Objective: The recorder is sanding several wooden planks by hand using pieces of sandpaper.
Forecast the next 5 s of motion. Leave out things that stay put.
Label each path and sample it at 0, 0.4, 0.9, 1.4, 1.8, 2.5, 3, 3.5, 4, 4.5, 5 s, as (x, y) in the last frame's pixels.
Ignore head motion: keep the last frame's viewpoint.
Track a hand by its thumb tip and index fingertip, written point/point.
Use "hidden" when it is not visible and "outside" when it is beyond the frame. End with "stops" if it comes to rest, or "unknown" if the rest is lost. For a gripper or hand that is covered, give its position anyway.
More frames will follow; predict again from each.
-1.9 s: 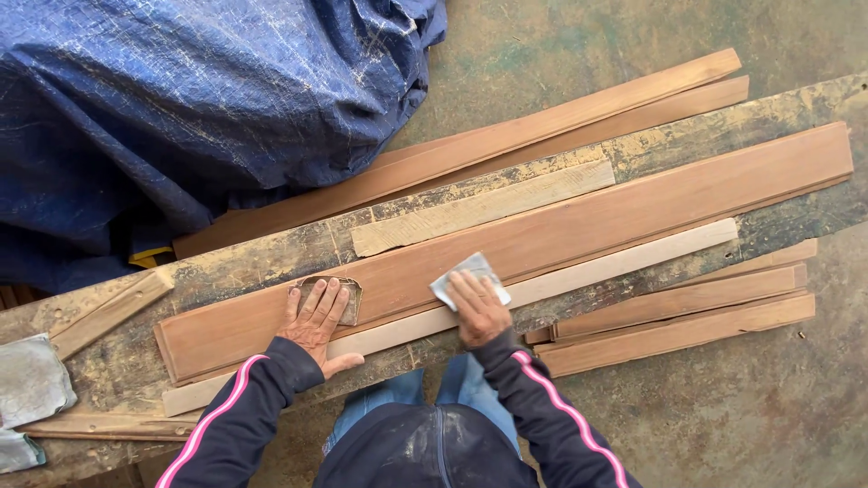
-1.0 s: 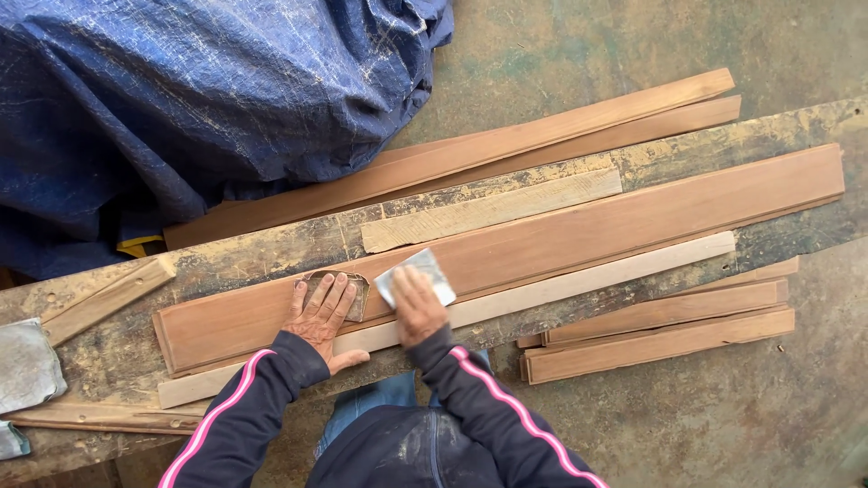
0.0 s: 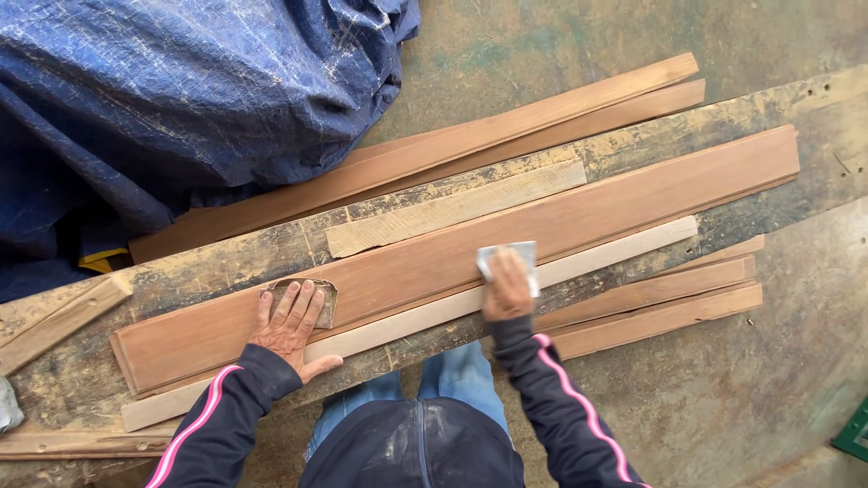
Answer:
folded pale blue sandpaper: (509, 270) (550, 248) (643, 210) (501, 223) (381, 257) (349, 278) (404, 264) (450, 255) (447, 267) (440, 263) (354, 271)
worn brown sandpaper pad: (302, 302) (301, 300) (545, 245) (256, 272) (225, 296) (229, 305) (234, 305) (238, 305) (241, 306) (238, 298) (259, 276)
left hand: (341, 363)/(318, 291) (365, 342)/(314, 287) (574, 296)/(549, 236) (322, 271)/(248, 260) (295, 278)/(216, 278) (297, 286)/(219, 287) (305, 286)/(226, 286) (306, 286)/(228, 287) (307, 285)/(232, 286) (304, 283)/(232, 280) (317, 275)/(252, 259)
right hand: (491, 281)/(487, 260) (545, 270)/(532, 248) (631, 226)/(629, 211) (512, 248)/(485, 239) (393, 279)/(360, 280) (379, 293)/(345, 298) (414, 283)/(384, 285) (458, 270)/(427, 275) (452, 280)/(423, 281) (453, 280)/(425, 277) (372, 295)/(344, 285)

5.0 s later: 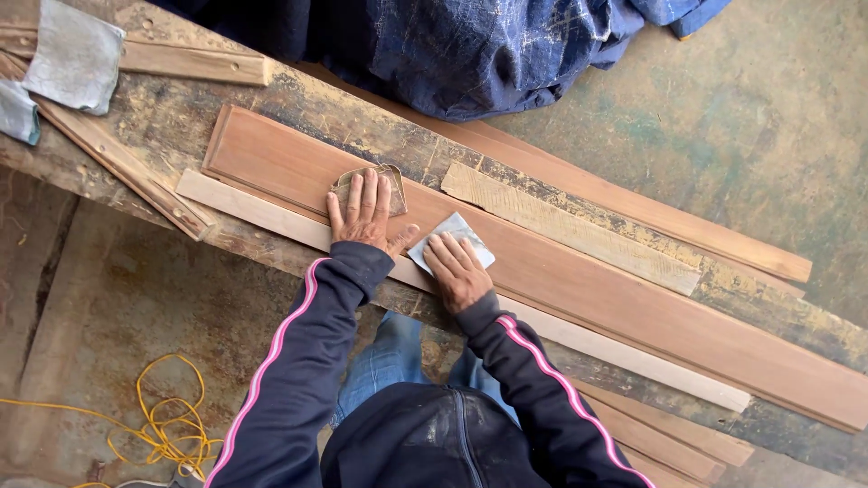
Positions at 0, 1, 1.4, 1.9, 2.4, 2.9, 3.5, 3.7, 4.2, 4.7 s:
folded pale blue sandpaper: (452, 247) (592, 313) (601, 285) (481, 241) (491, 262) (672, 339) (639, 324) (537, 278) (558, 289) (770, 348)
worn brown sandpaper pad: (370, 194) (346, 181) (348, 178) (349, 179) (350, 177) (422, 229) (446, 239) (443, 237) (442, 246) (674, 335)
left hand: (413, 228)/(377, 177) (392, 231)/(355, 169) (390, 232)/(358, 169) (389, 233)/(358, 169) (389, 234)/(357, 169) (458, 273)/(425, 213) (493, 263)/(451, 222) (490, 259)/(451, 220) (493, 262)/(454, 227) (681, 386)/(670, 322)
right hand: (450, 278)/(436, 252) (557, 308)/(568, 290) (587, 289)/(591, 269) (483, 264)/(481, 235) (493, 288)/(502, 258) (640, 335)/(650, 319) (631, 345)/(611, 327) (547, 312)/(524, 294) (560, 314)/(535, 298) (741, 350)/(741, 333)

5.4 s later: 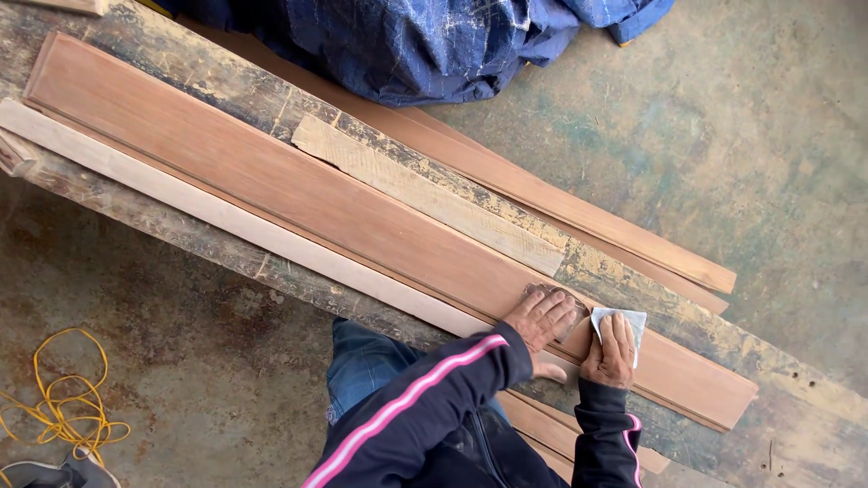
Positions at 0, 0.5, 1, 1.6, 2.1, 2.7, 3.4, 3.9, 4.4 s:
folded pale blue sandpaper: (618, 335) (620, 333) (627, 327) (541, 273) (476, 233) (497, 231) (407, 170) (363, 148) (247, 69)
worn brown sandpaper pad: (555, 310) (502, 287) (329, 209) (272, 137) (192, 82) (133, 46) (134, 16) (115, 32) (82, 32)
left hand: (557, 370)/(562, 299) (525, 358)/(510, 281) (411, 262)/(354, 202) (340, 174)/(286, 125) (254, 127)/(202, 68) (184, 99)/(148, 34) (186, 82)/(146, 11) (172, 84)/(126, 18) (151, 68)/(87, 17)
right hand: (601, 336)/(607, 316) (602, 337)/(607, 317) (604, 327)/(616, 309) (510, 290)/(517, 261) (448, 254)/(444, 222) (462, 226)/(475, 202) (375, 167)/(392, 142) (340, 163)/(341, 132) (236, 110)/(218, 75)

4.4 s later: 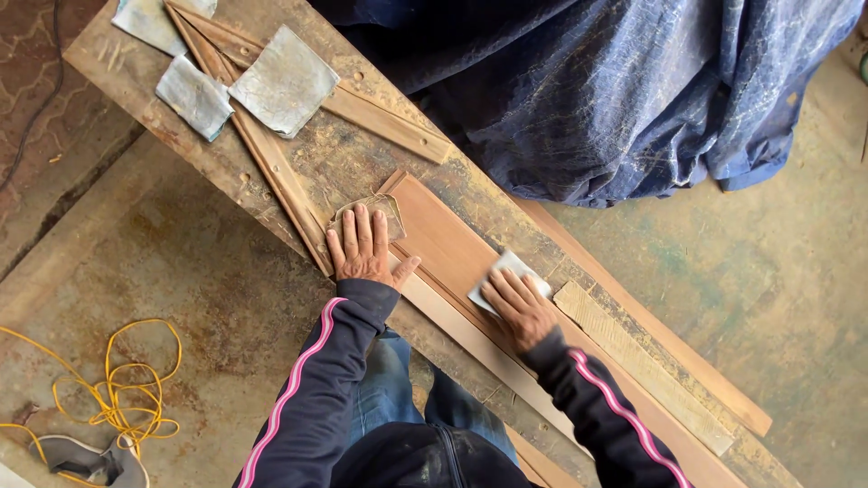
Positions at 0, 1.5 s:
folded pale blue sandpaper: (510, 285) (491, 299)
worn brown sandpaper pad: (369, 222) (380, 250)
left hand: (418, 259)/(378, 211) (373, 266)/(396, 240)
right hand: (488, 313)/(482, 283) (461, 298)/(471, 273)

